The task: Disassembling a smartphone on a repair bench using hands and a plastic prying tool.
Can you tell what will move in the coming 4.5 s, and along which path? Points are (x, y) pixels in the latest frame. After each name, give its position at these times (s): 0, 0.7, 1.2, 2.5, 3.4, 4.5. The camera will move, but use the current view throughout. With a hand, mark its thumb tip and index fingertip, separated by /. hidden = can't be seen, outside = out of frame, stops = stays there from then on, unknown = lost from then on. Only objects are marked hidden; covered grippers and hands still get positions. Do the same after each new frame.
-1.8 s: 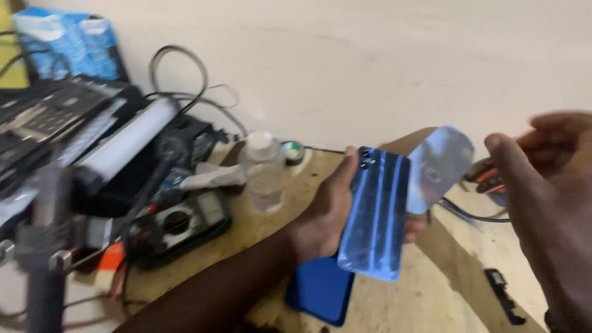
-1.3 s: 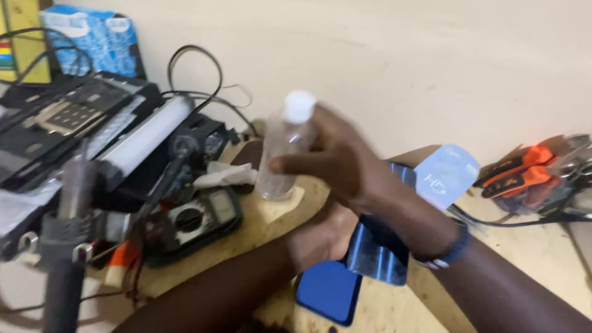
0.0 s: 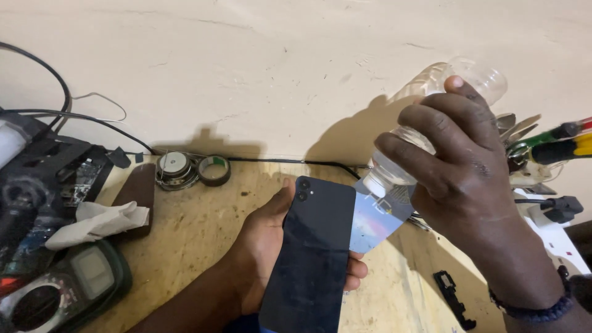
black smartphone body: (310, 254) (311, 257) (311, 258) (312, 253) (293, 232) (306, 248)
glossy dark blue phone back cover: (310, 256) (311, 258) (311, 259) (312, 255) (293, 232) (306, 248)
light blue plastic prying card: (379, 211) (384, 210) (384, 210) (378, 201) (357, 165) (377, 173)
clear plastic bottle with white cap: (435, 125) (447, 123) (445, 124) (382, 127) (168, 193) (168, 193)
left hand: (289, 177)/(360, 250) (284, 174)/(360, 237) (287, 177)/(361, 253) (286, 181)/(357, 234) (248, 160)/(333, 189) (263, 173)/(348, 223)
right hand: (435, 139)/(383, 139) (395, 141)/(393, 138) (425, 136)/(388, 137) (393, 154)/(371, 77) (380, 163)/(370, 174) (349, 186)/(353, 212)

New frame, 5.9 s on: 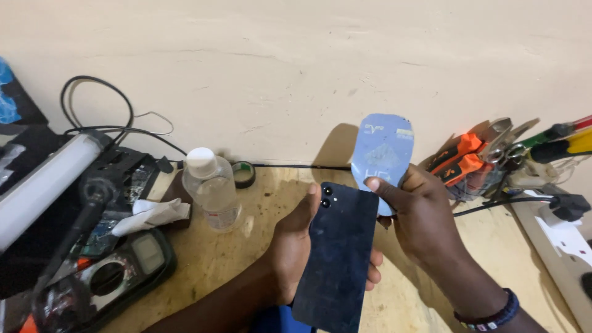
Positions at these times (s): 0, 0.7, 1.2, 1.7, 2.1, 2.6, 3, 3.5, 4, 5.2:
black smartphone body: (337, 257) (328, 252) (330, 254) (331, 255) (331, 257) (332, 256) (332, 257) (334, 256) (333, 256) (319, 224)
glossy dark blue phone back cover: (337, 257) (328, 252) (330, 255) (331, 256) (331, 257) (332, 257) (332, 257) (334, 257) (333, 257) (321, 224)
light blue plastic prying card: (382, 162) (388, 170) (387, 174) (384, 173) (378, 169) (371, 162) (365, 157) (362, 153) (353, 147) (376, 243)
left hand: (312, 185)/(380, 222) (301, 181)/(369, 227) (305, 183)/(369, 231) (307, 184)/(372, 233) (310, 185)/(372, 240) (311, 183)/(371, 235) (313, 182)/(371, 231) (314, 181)/(372, 228) (317, 183)/(373, 231) (285, 160)/(363, 178)
right hand: (368, 179)/(381, 190) (369, 187)/(380, 191) (367, 185)/(398, 202) (365, 183)/(370, 181) (359, 183)/(368, 182) (354, 176)/(370, 181) (351, 174)/(356, 170) (348, 170)/(353, 165) (345, 168)/(347, 163) (349, 188)/(349, 184)

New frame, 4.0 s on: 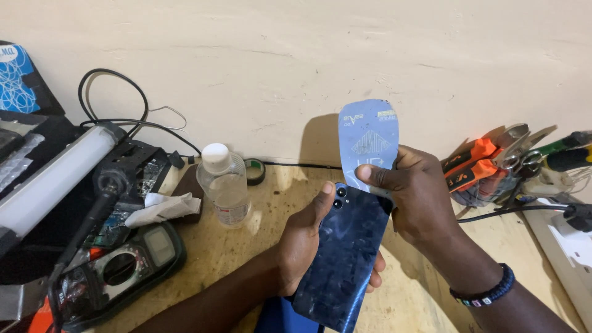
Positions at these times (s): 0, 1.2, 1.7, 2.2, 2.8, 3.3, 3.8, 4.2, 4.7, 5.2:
black smartphone body: (342, 256) (330, 224) (334, 230) (332, 233) (332, 236) (330, 237) (315, 247) (338, 247) (347, 253) (335, 228)
glossy dark blue phone back cover: (342, 257) (329, 225) (338, 239) (336, 243) (337, 246) (338, 247) (344, 249) (441, 243) (471, 243) (403, 230)
light blue plastic prying card: (368, 148) (390, 245) stops
left hand: (328, 183)/(383, 233) (298, 159)/(376, 179) (311, 162)/(368, 185) (311, 165)/(380, 186) (315, 166)/(382, 181) (315, 165)/(385, 176) (320, 162)/(391, 176) (334, 172)/(390, 236) (333, 182)/(396, 248) (303, 161)/(380, 203)
right hand: (357, 168)/(359, 164) (362, 189)/(361, 185) (365, 189)/(377, 183) (366, 195)/(377, 188) (366, 198)/(375, 187) (364, 203)/(375, 189) (365, 203)/(380, 189) (421, 161)/(421, 151) (447, 164)/(456, 149) (410, 179)/(411, 173)

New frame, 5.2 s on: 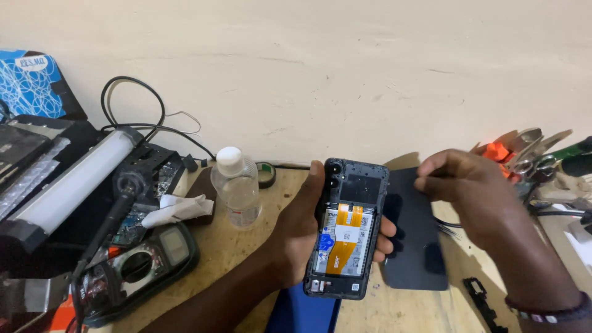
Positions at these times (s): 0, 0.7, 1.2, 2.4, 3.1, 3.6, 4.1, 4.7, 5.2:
black smartphone body: (346, 228) (353, 169) (360, 180) (367, 178) (363, 172) (357, 172) stops
glossy dark blue phone back cover: (413, 231) (398, 277) stops
left hand: (315, 163)/(390, 205) (320, 111)/(391, 148) (375, 179)/(364, 153) (388, 212)/(393, 181) (339, 162)/(369, 172) (333, 157)/(363, 175) (330, 158)/(356, 168) (329, 160)/(353, 174) (329, 161)/(352, 174)
right hand: (421, 182)/(422, 176) (370, 200)/(360, 194) (341, 265)/(357, 156) (344, 236)/(354, 169) (342, 223)/(359, 186) (356, 224)/(357, 182) (372, 241)/(360, 196) (377, 241)/(361, 196) (376, 241)/(356, 192)

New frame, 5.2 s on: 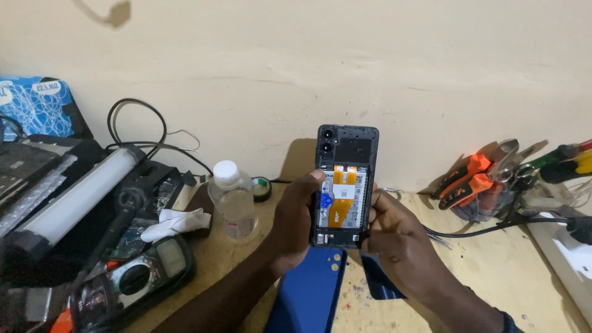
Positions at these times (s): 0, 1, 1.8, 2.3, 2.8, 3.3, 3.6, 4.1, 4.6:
black smartphone body: (343, 187) (344, 181) (344, 182) (333, 190) (320, 189) (312, 187) (313, 185) (308, 184) (311, 189)
left hand: (318, 174)/(341, 186) (310, 166)/(331, 189) (309, 162)/(345, 175) (305, 156)/(361, 167) (299, 152)/(338, 163) (308, 149)/(291, 194) (310, 149)/(304, 178) (319, 154)/(306, 183) (325, 160)/(300, 172)
right hand: (364, 249)/(344, 203) (367, 244)/(347, 204) (365, 246)/(343, 196) (364, 224)/(354, 224) (366, 211)/(358, 212) (350, 241)/(340, 218) (351, 238)/(337, 219) (352, 227)/(341, 216) (348, 230)/(335, 212)

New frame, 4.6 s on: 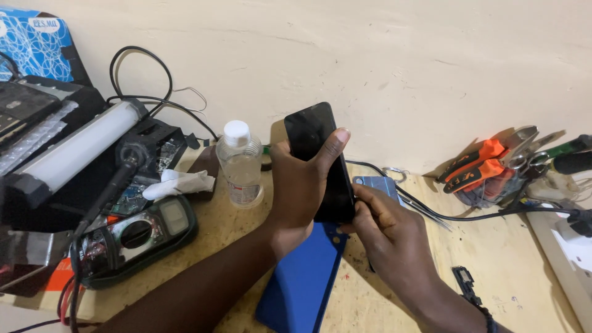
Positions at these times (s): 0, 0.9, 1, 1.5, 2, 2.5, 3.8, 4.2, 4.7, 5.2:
black smartphone body: (324, 162) (323, 167) (324, 166) (327, 167) (330, 171) (337, 172) (352, 186) (351, 185) (355, 188) (356, 188)
black-handled small pliers: hidden hidden hidden hidden hidden hidden hidden (499, 223) (487, 234) (487, 234)
yellow and black screwdriver: (574, 163) (574, 163) (574, 163) (574, 163) (574, 163) (574, 163) (574, 163) (574, 163) outside outside
green-handled screwdriver: (564, 148) (564, 148) (564, 148) (564, 148) (564, 148) (564, 148) (564, 148) (564, 148) (556, 139) (560, 139)
red-handled screwdriver: outside outside outside outside outside outside outside outside (585, 105) outside
left hand: (343, 132)/(313, 143) (341, 135)/(310, 143) (342, 136)/(312, 142) (349, 138)/(311, 139) (357, 142)/(322, 142) (367, 148)/(350, 149) (382, 156)/(365, 169) (379, 155)/(362, 168) (384, 159)/(368, 172) (384, 158)/(367, 174)
right hand: (357, 206)/(344, 188) (354, 205)/(336, 185) (355, 206)/(337, 185) (356, 209)/(337, 206) (356, 223)/(344, 215) (365, 229)/(356, 217) outside/(588, 167) (529, 205)/(512, 226) (574, 171)/(567, 144) (564, 160)/(560, 150)

